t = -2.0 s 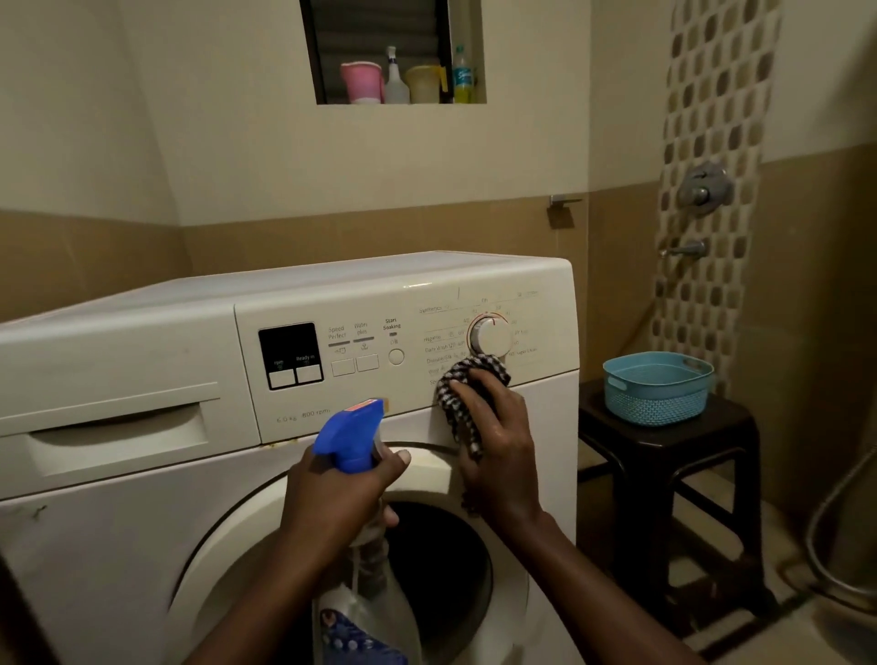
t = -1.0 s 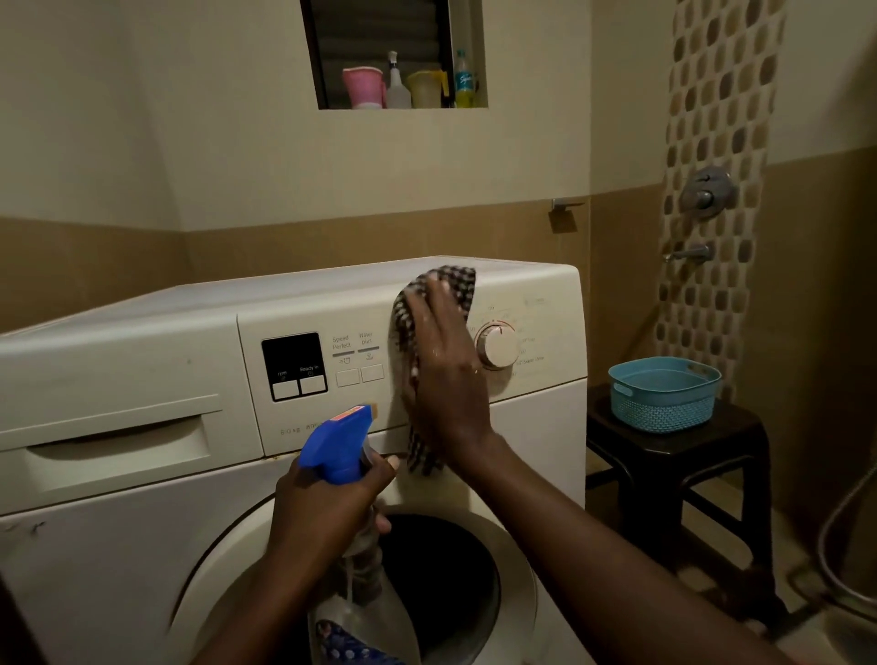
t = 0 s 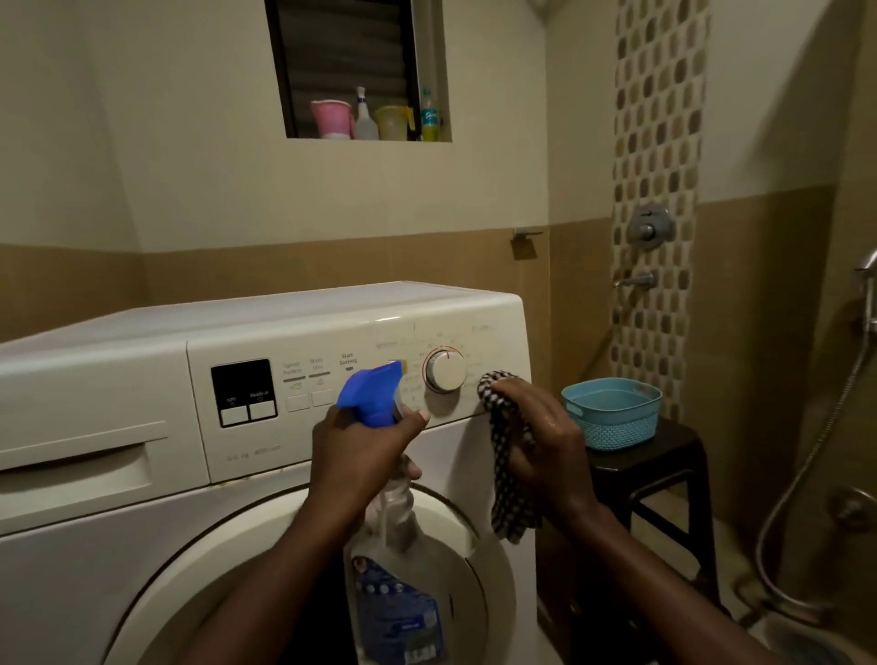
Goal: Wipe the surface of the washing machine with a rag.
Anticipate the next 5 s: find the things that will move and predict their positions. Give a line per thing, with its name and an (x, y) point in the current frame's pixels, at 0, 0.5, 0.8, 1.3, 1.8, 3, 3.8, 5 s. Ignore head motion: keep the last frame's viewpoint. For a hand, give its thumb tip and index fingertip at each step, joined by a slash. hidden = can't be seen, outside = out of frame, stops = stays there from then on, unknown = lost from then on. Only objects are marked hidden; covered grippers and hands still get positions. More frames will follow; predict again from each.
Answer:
clear spray bottle with blue nozzle: (395, 542) (419, 499) (455, 498) (460, 530) (420, 556) (381, 559) (380, 566) (395, 547)
black and white checkered rag: (507, 450) (535, 437) (553, 448) (567, 456) (533, 420) (484, 403) (452, 332) (506, 449)
left hand: (423, 409)/(403, 408) (448, 374)/(429, 367) (502, 374)/(470, 374) (515, 410)/(476, 408) (472, 438)/(441, 443) (417, 441)/(395, 457) (417, 447)/(395, 457) (435, 407)/(412, 427)
right hand: (510, 424)/(499, 375) (550, 395)/(548, 360) (570, 413)/(568, 378) (581, 420)/(582, 383) (550, 384)/(557, 360) (478, 383)/(474, 344) (441, 338)/(422, 307) (508, 414)/(506, 380)

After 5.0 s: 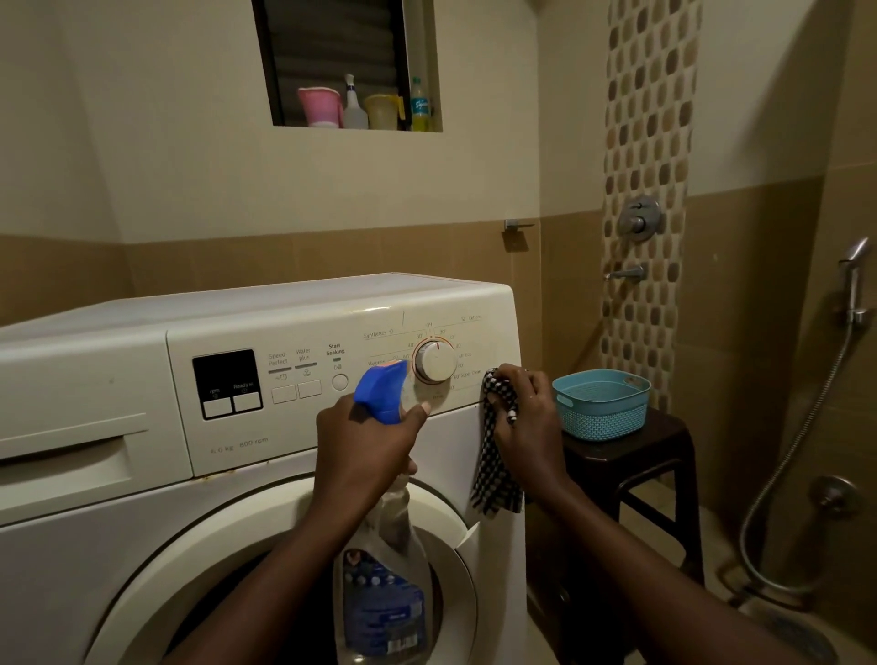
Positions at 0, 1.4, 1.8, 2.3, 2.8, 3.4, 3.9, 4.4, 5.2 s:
clear spray bottle with blue nozzle: (384, 537) (333, 556) (332, 564) (327, 572) (323, 579) (315, 579) (317, 576) (320, 577) (326, 578)
black and white checkered rag: (496, 439) (457, 366) (438, 373) (433, 393) (427, 385) (448, 423) (432, 321) (429, 355) (427, 401)
left hand: (424, 397)/(400, 417) (374, 428)/(353, 444) (371, 434)/(349, 448) (373, 438)/(351, 452) (371, 449)/(349, 461) (361, 445)/(339, 464) (364, 447)/(345, 463) stops
right hand: (498, 405)/(496, 370) (442, 372)/(469, 334) (425, 381)/(434, 351) (420, 374)/(421, 346) (402, 371)/(418, 327) (445, 372)/(489, 364) (397, 338)/(410, 302) (400, 370)/(455, 334) (406, 408)/(438, 387)

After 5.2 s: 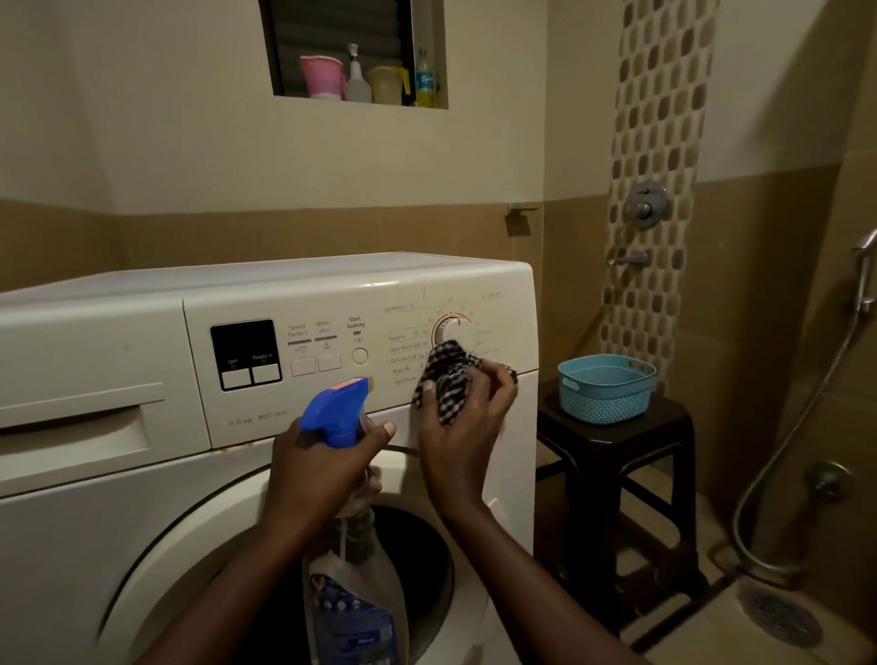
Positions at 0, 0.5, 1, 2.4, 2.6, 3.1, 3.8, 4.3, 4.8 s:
clear spray bottle with blue nozzle: (351, 551) (355, 550) (354, 555) (346, 560) (361, 553) (468, 537) (688, 262) (768, 161) (669, 221)
black and white checkered rag: (448, 377) (525, 363) (422, 315) (443, 334) (441, 335) (563, 387) outside outside (790, 198)
left hand: (391, 422)/(369, 438) (398, 421)/(378, 426) (390, 428)/(370, 434) (386, 430)/(368, 444) (402, 429)/(381, 440) (515, 433)/(493, 436) (700, 196)/(667, 191) (770, 124)/(736, 127) (658, 197)/(648, 190)
right hand: (427, 383)/(459, 363) (511, 366)/(538, 360) (419, 331)/(429, 283) (421, 348)/(456, 295) (428, 344)/(445, 311) (554, 377)/(567, 372) (864, 170)/(867, 215) outside (785, 194)/(799, 202)

